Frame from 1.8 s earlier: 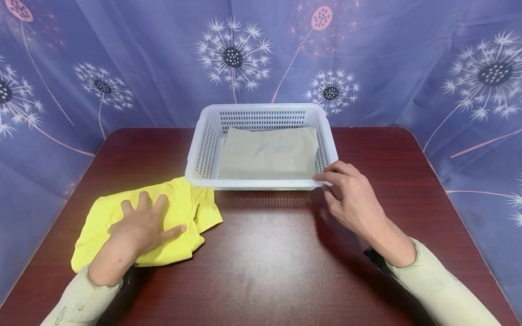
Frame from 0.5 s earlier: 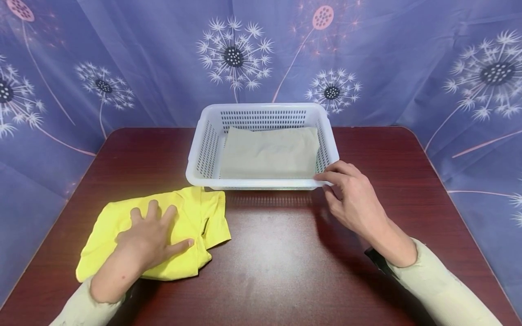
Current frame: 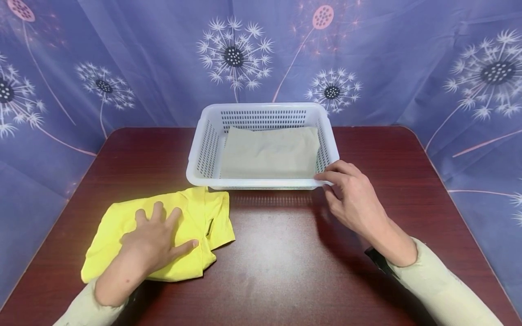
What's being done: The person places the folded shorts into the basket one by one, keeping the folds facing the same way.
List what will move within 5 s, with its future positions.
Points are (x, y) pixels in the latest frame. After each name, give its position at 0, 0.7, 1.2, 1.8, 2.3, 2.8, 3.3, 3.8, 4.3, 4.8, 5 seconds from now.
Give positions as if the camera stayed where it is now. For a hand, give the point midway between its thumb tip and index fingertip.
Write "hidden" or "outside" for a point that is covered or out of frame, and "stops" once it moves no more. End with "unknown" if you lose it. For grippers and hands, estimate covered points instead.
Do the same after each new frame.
folded yellow shorts: (157, 237) (163, 238) (169, 238) (175, 239) (181, 239) (187, 239) (194, 239) (200, 239) (206, 238) (212, 239) (216, 238)
left hand: (190, 230) (195, 232) (201, 232) (207, 231) (213, 231) (217, 232) (223, 231) (229, 231) (235, 231) (241, 232) (244, 232)

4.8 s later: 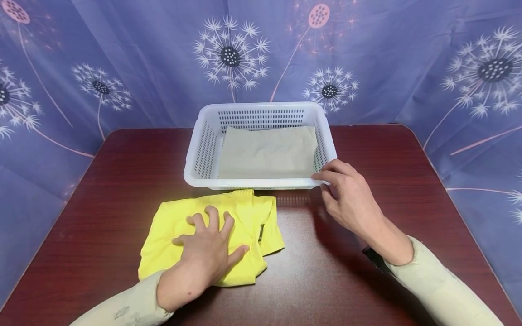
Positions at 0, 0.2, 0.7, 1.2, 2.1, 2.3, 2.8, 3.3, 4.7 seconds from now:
folded yellow shorts: (210, 239) (214, 239) (221, 239) (227, 239) (236, 239) (238, 238) (245, 237) stops
left hand: (239, 232) (242, 232) (249, 233) (254, 233) (264, 233) (265, 232) (271, 232) (271, 232) (265, 236)

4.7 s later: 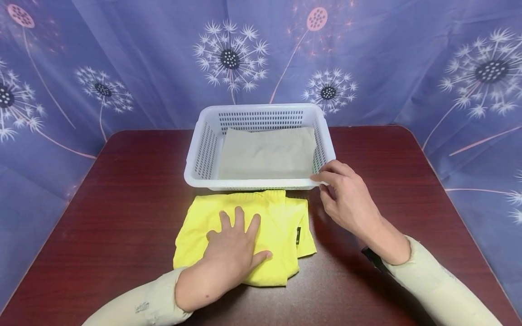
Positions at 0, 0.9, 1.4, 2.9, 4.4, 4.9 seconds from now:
folded yellow shorts: (244, 237) (244, 237) (244, 237) (244, 237) (253, 238) (261, 240)
left hand: (265, 236) (248, 228) (235, 220) (206, 214) (213, 227) (224, 228)
right hand: (321, 182) (319, 183) (320, 182) (324, 202) (310, 215) (308, 215)

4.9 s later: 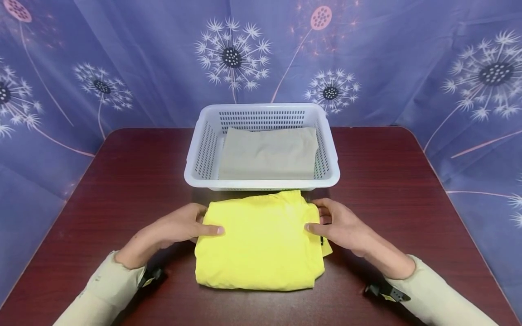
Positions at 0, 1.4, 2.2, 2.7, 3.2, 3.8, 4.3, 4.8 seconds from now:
folded yellow shorts: (262, 241) (265, 253) (264, 255) (263, 257) (262, 257) (261, 256) (259, 254) (258, 252)
left hand: (224, 228) (231, 238) (232, 238) (231, 242) (229, 243) (227, 240) (224, 241) (222, 238)
right hand: (309, 217) (305, 237) (305, 236) (304, 238) (304, 237) (304, 236) (304, 233) (304, 229)

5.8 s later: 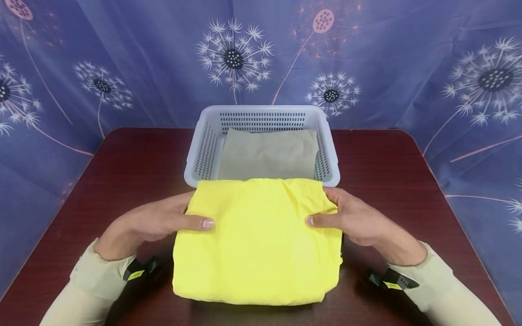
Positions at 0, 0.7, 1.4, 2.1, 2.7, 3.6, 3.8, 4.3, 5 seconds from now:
folded yellow shorts: (259, 239) (261, 226) (264, 212) (264, 201) (264, 190) (264, 171) (264, 167) (265, 159) (266, 150)
left hand: (224, 222) (228, 208) (232, 191) (231, 178) (230, 169) (228, 151) (228, 149) (228, 143) (227, 136)
right hand: (307, 217) (310, 203) (312, 191) (311, 181) (311, 167) (312, 154) (312, 153) (313, 150) (312, 143)

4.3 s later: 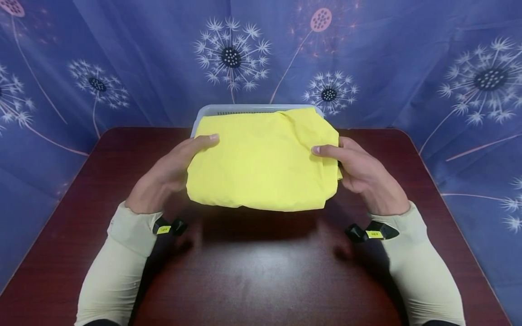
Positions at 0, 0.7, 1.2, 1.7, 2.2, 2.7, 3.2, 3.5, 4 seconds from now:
folded yellow shorts: (263, 158) (264, 150) (265, 144) stops
left hand: (226, 142) (225, 136) (226, 131) (229, 128) (228, 126) (228, 124) (227, 125) (229, 127) (232, 132)
right hand: (311, 149) (310, 143) (310, 136) (309, 134) (307, 132) (305, 130) stops

